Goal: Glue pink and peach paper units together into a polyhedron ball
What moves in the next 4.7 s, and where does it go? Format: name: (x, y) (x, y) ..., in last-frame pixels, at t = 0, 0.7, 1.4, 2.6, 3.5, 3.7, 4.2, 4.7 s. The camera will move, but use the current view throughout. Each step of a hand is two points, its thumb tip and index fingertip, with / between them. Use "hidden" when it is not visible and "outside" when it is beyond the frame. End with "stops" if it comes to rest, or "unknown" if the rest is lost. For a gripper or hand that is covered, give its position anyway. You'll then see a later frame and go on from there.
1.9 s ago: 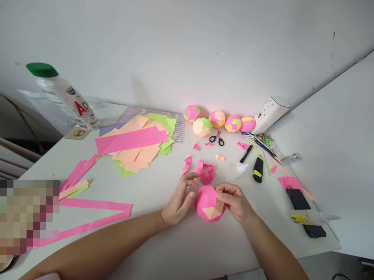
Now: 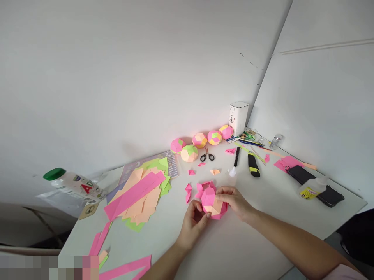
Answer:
left hand: (208, 211)/(201, 213) (203, 206)/(203, 214) (200, 205)/(200, 225) (206, 209)/(204, 224) (203, 207)/(203, 222) (202, 206)/(202, 222) (204, 207)/(205, 220) (205, 207)/(207, 220)
right hand: (216, 196)/(219, 200) (215, 200)/(218, 205) (214, 201)/(219, 207) (212, 202)/(221, 207) (214, 196)/(226, 201) (215, 197)/(227, 201) (214, 194)/(226, 202) (217, 190)/(224, 203)

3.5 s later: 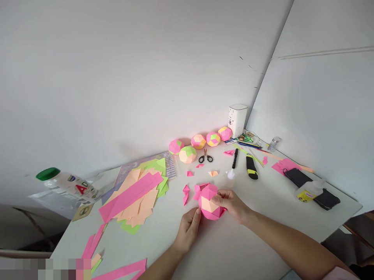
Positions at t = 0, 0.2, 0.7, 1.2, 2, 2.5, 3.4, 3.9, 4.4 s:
unfinished pink and peach paper ball: (211, 202) (211, 202) (210, 201) (211, 203) (206, 212) (200, 210) (208, 201) (204, 200) (208, 204)
left hand: (200, 208)/(200, 224) (199, 208)/(199, 223) (201, 208)/(202, 222) (202, 209)/(204, 222) (198, 214)/(205, 197) (186, 200)/(203, 198) (208, 224)/(209, 209) (206, 219)/(204, 219) (209, 216)/(212, 219)
right hand: (212, 198)/(224, 203) (212, 199)/(224, 203) (212, 195)/(223, 204) (215, 192)/(222, 205) (215, 200)/(212, 219) (217, 197)/(209, 205) (212, 215)/(213, 222) (212, 209)/(201, 204) (211, 204)/(203, 201)

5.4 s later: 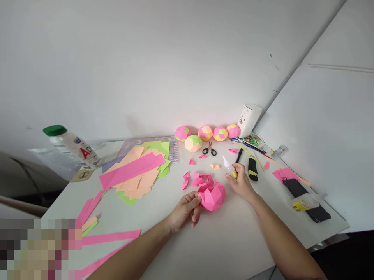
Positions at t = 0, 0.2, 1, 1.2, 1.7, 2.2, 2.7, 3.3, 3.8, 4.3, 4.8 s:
small glue bottle with white nozzle and yellow-green label: (232, 171) (232, 171) (215, 177) (214, 177) (213, 179) (212, 181) (213, 182) (214, 182) (213, 182) (214, 181) (215, 179)
right hand: (227, 175)/(231, 166) (228, 174)/(229, 164) (208, 177)/(214, 173) (208, 176)/(212, 172) (205, 181)/(211, 175) (206, 183)/(210, 177) (207, 184)/(211, 177) (208, 184)/(213, 177) (207, 184)/(211, 177) (208, 183)/(212, 176) (210, 177)/(214, 174)

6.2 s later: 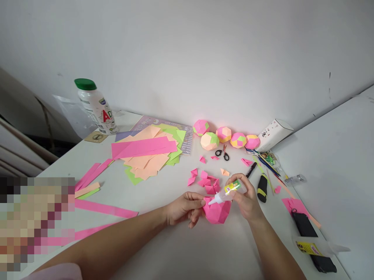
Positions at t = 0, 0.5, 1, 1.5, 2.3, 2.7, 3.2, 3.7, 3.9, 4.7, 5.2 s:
small glue bottle with white nozzle and yellow-green label: (231, 191) (231, 192) (235, 192) (238, 190) (240, 179) (243, 185) (244, 185) (243, 189) (244, 195) (235, 200) (234, 202)
left hand: (206, 201)/(206, 208) (206, 200)/(206, 206) (204, 197)/(203, 205) (204, 198)/(203, 205) (205, 198)/(201, 203) (204, 198)/(195, 204) (204, 198)/(201, 202) (204, 201)/(205, 202) (205, 200)/(206, 203) (206, 202)/(207, 207) (206, 202)/(205, 207)
right hand: (230, 191)/(231, 184) (231, 196)/(231, 188) (237, 198)/(235, 189) (238, 198)/(235, 186) (244, 182)/(240, 174) (244, 184)/(242, 178) (244, 184)/(242, 180) (240, 187)/(240, 182) (239, 194)/(241, 188) (231, 201)/(233, 193) (231, 206)/(229, 196)

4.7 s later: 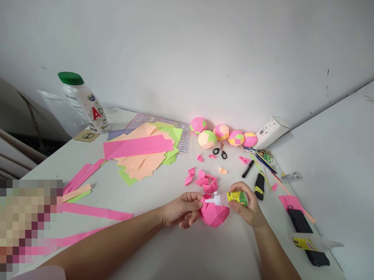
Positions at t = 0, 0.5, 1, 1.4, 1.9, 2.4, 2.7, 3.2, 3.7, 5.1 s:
right hand: (229, 201)/(231, 193) (229, 206)/(227, 196) (229, 210)/(226, 199) (227, 211)/(225, 200) (229, 211)/(224, 202) (231, 208)/(224, 202) (231, 208)/(225, 203) (233, 202)/(233, 191) (233, 193)/(230, 190) (229, 190)/(232, 187)

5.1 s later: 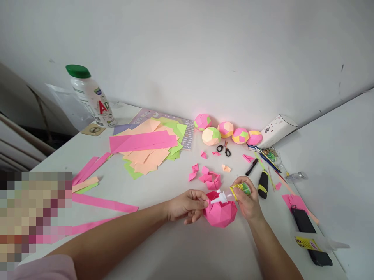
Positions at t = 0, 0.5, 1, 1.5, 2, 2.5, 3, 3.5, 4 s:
small glue bottle with white nozzle and yellow-green label: (237, 192) (236, 191) (236, 192) (236, 189) (235, 193) (236, 190) (238, 179) (238, 176) (236, 176)
right hand: (234, 188)/(236, 185) (234, 187)/(236, 184) (234, 188)/(235, 185) (236, 185)/(236, 183) (235, 188)/(235, 186) (236, 186)/(236, 183) (241, 180)/(243, 178) (233, 175)/(239, 170) (240, 185)/(245, 171)

